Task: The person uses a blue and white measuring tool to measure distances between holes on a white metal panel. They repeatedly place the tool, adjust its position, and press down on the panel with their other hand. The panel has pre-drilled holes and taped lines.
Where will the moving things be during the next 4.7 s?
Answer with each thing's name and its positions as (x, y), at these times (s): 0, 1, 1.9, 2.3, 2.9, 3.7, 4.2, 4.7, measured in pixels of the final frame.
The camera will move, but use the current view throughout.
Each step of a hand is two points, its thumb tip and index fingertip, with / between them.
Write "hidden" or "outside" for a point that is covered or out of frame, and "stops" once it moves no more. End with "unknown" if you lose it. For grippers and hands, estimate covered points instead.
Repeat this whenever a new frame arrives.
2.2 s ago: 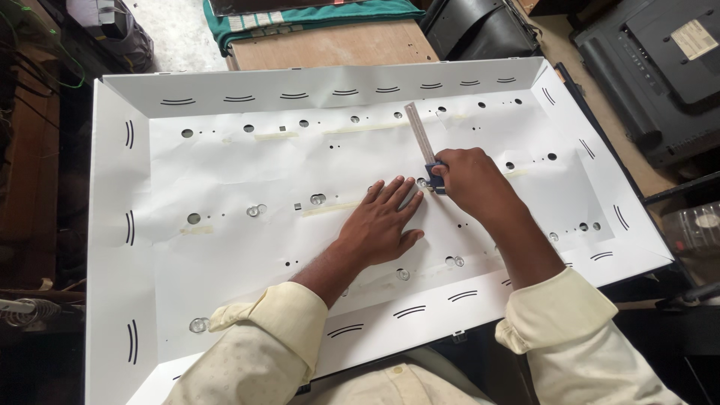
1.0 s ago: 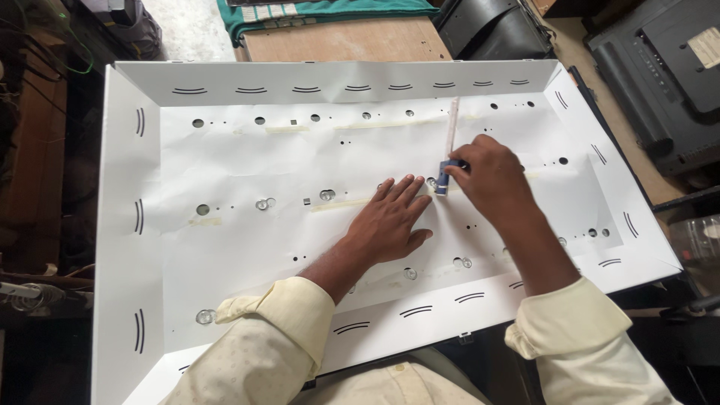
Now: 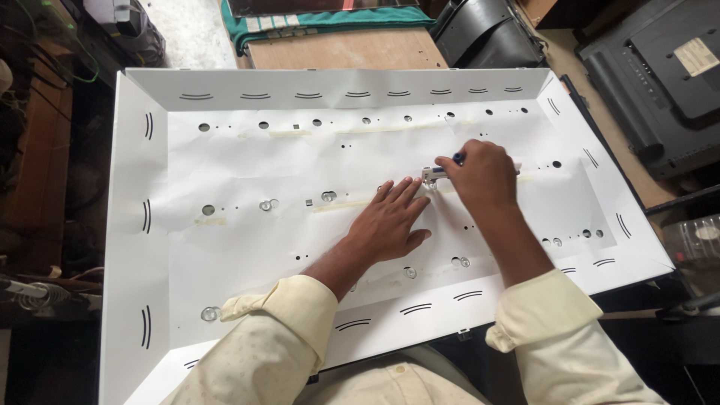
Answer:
blue and white compass-style measuring and cutting tool: (448, 168) (610, 279) (663, 295) (671, 302) (559, 183) (463, 156) (477, 172) (477, 172)
left hand: (427, 236)/(424, 197) (435, 189)/(438, 192) (510, 322)/(535, 337) (473, 229)/(469, 183) (488, 201)/(494, 177) (472, 150)/(460, 145) (477, 179)/(474, 172) (477, 177)/(474, 170)
right hand: (440, 163)/(465, 165) (636, 282)/(636, 288) (689, 315)/(687, 317) (703, 320)/(701, 320) (579, 167)/(582, 177) (475, 198)/(477, 169) (475, 210)/(482, 171) (478, 212)/(486, 169)

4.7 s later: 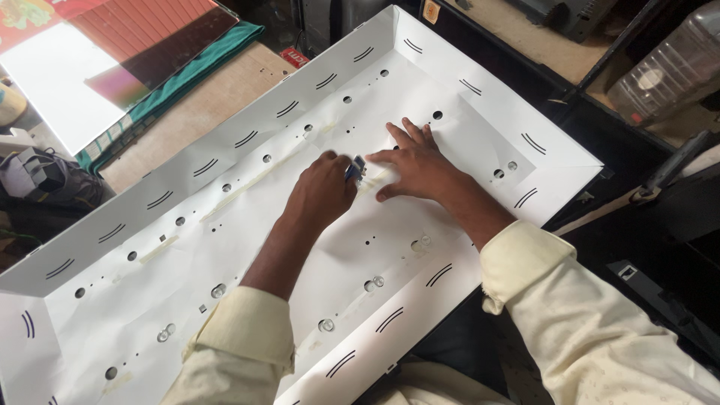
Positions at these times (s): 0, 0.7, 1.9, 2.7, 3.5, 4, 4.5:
blue and white compass-style measuring and cutting tool: (352, 172) (368, 166) (360, 176) (364, 172) (353, 180) (363, 166) (362, 164)
left hand: (352, 179)/(349, 171) (365, 152)/(336, 119) (374, 216)/(350, 177) stops
right hand: (380, 205)/(369, 158) (358, 170)/(360, 159) (350, 163)/(357, 149) (357, 158)/(360, 152) (346, 168)/(352, 162) (358, 161)/(372, 151) (358, 157)/(376, 152)

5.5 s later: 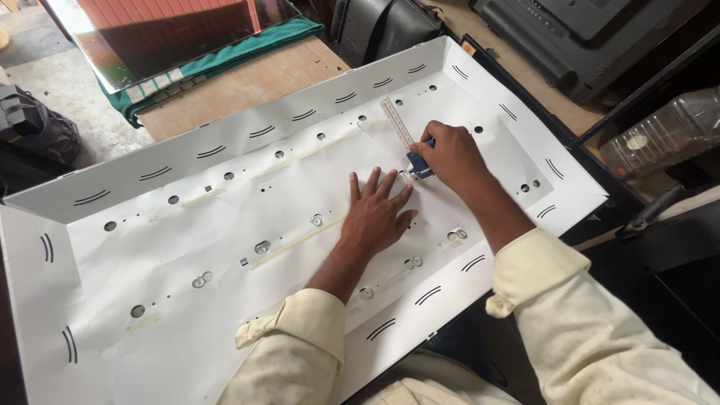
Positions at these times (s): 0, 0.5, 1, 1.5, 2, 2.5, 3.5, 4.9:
blue and white compass-style measuring and cutting tool: (413, 155) (413, 153) (415, 151) (410, 153) (409, 143) (406, 154) (415, 144) (593, 256)
left hand: (415, 214)/(408, 186) (414, 213)/(411, 185) (413, 213)/(411, 183) (411, 213)/(410, 179) (410, 212)/(409, 180) (411, 210)/(409, 180) (410, 208)/(409, 181) (401, 189)/(402, 166)
right hand: (411, 147)/(426, 146) (414, 144)/(422, 144) (411, 137)/(422, 143) (404, 142)/(418, 145) (394, 148)/(414, 147) (400, 150)/(408, 146) (403, 149)/(418, 141) (625, 259)/(627, 262)

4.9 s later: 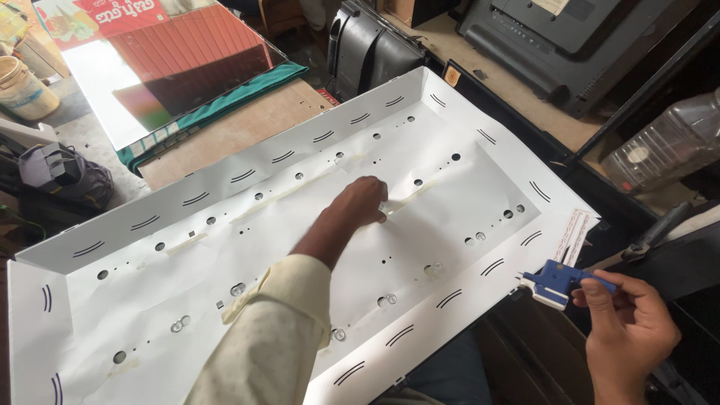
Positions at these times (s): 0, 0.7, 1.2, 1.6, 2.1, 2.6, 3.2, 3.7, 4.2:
blue and white compass-style measuring and cutting tool: (558, 276) (569, 296) (557, 294) (555, 295) (550, 295) (547, 296) (568, 314) (577, 323) (607, 314)
left hand: (382, 221)/(383, 200) (371, 199)/(365, 205) (371, 202)/(376, 203) (368, 208)/(379, 200) (376, 204)/(379, 205) (374, 213)/(378, 211) (373, 202)/(368, 203) (418, 216)/(432, 214) (371, 212)/(381, 210)
right hand: (586, 277)/(592, 280) (598, 301)/(600, 309) (584, 301)/(588, 306) (583, 302)/(587, 305) (577, 303)/(579, 304) (574, 301)/(579, 302) (597, 321)/(602, 325) (607, 330)/(614, 335) (643, 326)/(651, 334)

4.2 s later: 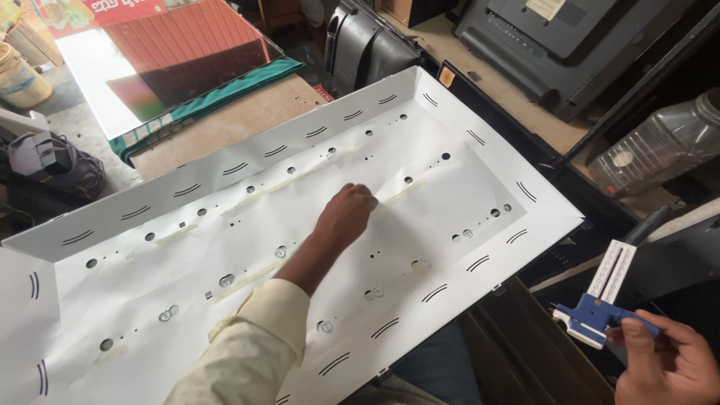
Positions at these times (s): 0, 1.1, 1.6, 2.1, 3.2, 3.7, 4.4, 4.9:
blue and white compass-style measuring and cutting tool: (595, 308) hidden hidden (605, 280) (606, 275) (548, 214) (450, 186) (417, 180)
left hand: (367, 206)/(377, 205) (387, 214)/(386, 212) (382, 268)/(385, 235) (381, 266)/(381, 233) (390, 263)/(387, 228) (432, 259)/(416, 216) (431, 252)/(418, 215) (434, 262)/(413, 226)
right hand: (630, 320)/(637, 328) (550, 207)/(546, 212) unknown

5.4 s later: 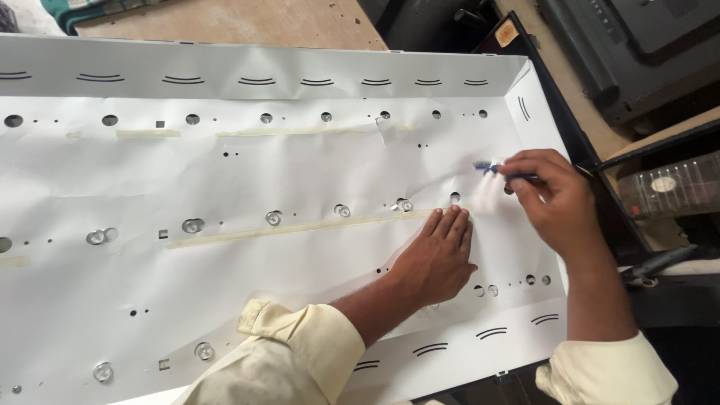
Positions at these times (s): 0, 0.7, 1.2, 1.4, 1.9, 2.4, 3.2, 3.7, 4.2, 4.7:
blue and white compass-style measuring and cutting tool: (492, 171) (479, 187) (481, 189) (477, 188) (479, 192) (480, 191) (478, 193) (484, 202) (478, 196) (464, 196)
left hand: (472, 267)/(463, 221) (473, 266)/(462, 221) (473, 267)/(463, 221) (473, 267)/(463, 220) (473, 268)/(463, 222) (472, 268)/(463, 224) (468, 256)/(447, 206) stops
right hand: (510, 181)/(503, 169) (499, 191)/(481, 173) (499, 194)/(482, 176) (496, 195)/(478, 178) (493, 198)/(478, 173) (495, 191)/(495, 160) (489, 196)/(492, 167) (486, 193)/(496, 173) (483, 190)/(479, 159) (469, 186)/(482, 182)

